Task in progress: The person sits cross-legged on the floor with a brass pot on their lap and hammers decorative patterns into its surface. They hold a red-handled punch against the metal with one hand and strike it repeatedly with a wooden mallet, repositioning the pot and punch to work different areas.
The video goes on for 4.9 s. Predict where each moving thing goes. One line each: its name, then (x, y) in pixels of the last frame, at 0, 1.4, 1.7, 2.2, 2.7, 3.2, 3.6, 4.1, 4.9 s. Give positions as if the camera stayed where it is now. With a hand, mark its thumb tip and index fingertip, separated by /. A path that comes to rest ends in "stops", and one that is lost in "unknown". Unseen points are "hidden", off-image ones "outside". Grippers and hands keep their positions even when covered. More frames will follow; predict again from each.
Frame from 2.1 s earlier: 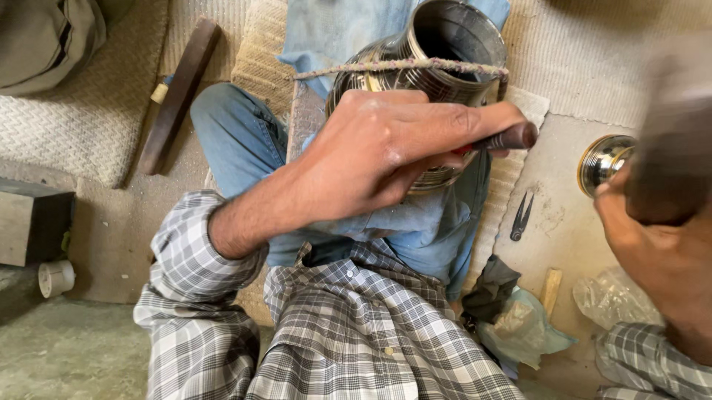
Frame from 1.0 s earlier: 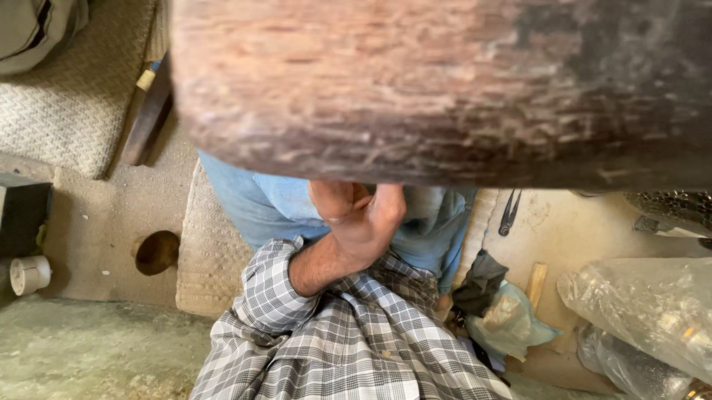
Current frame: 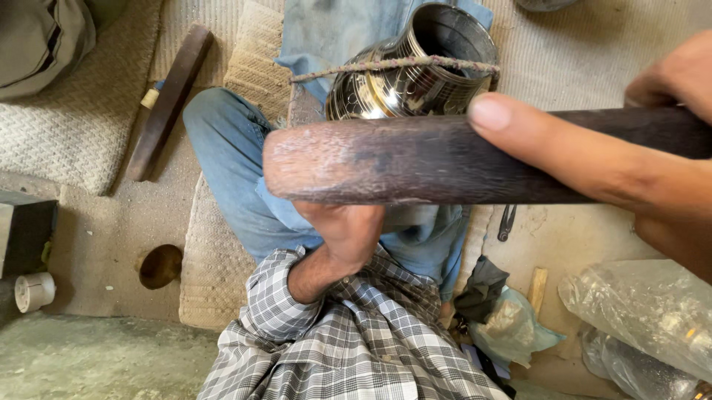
red-handled punch: hidden (441, 144) (461, 159) (453, 159) (371, 147) (300, 136) (249, 128) (274, 79) (289, 78)
dark wooden mallet stick: (512, 158) (616, 119) (654, 220) (671, 152) (557, 140) (520, 134) (597, 202) (460, 258) (479, 263)
left hand: (376, 177)/(307, 146) (435, 158)/(460, 113) (430, 169)/(470, 142) (432, 167)/(465, 136) (405, 161)/(418, 134) (385, 167)/(364, 143) (286, 132)/(241, 119) (286, 100)/(274, 49) (302, 100)/(301, 48)
right hand: (582, 157)/(513, 137) (664, 153)/(631, 124) (666, 193)/(670, 183) (636, 192)/(638, 165) (642, 171)/(614, 125) (637, 152)/(546, 105) (582, 174)/(607, 154) (461, 255)/(453, 225) (433, 161)/(478, 53)

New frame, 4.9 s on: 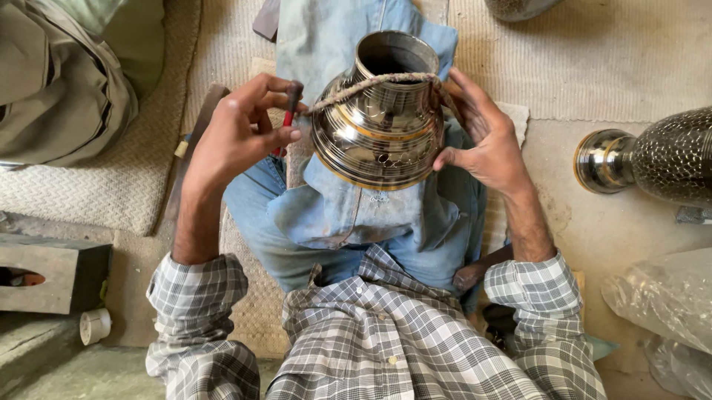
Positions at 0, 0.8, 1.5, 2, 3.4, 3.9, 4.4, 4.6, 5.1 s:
red-handled punch: (289, 117) (297, 116) (293, 117) (271, 117) (363, 55) (347, 116) (428, 118) (438, 125) (450, 140)
dark wooden mallet stick: (489, 264) (489, 264) (489, 264) (489, 264) (489, 264) (489, 264) (494, 251) (558, 216) (591, 215)
left hand: (302, 134)/(297, 91) (307, 134)/(306, 93) (303, 136)/(298, 95) (288, 130)/(280, 98) (351, 73)/(368, 33) (364, 117)/(376, 85) (422, 142)/(450, 83) (427, 146)/(461, 97) (435, 162)/(488, 108)
right hand: (428, 171)/(454, 69) (418, 195)/(455, 94) (412, 190)/(451, 83) (483, 187)/(507, 157) (416, 69)/(414, 70) (484, 194)/(482, 171) (487, 255)/(489, 237) (515, 245)/(530, 219) (518, 257)/(576, 223)

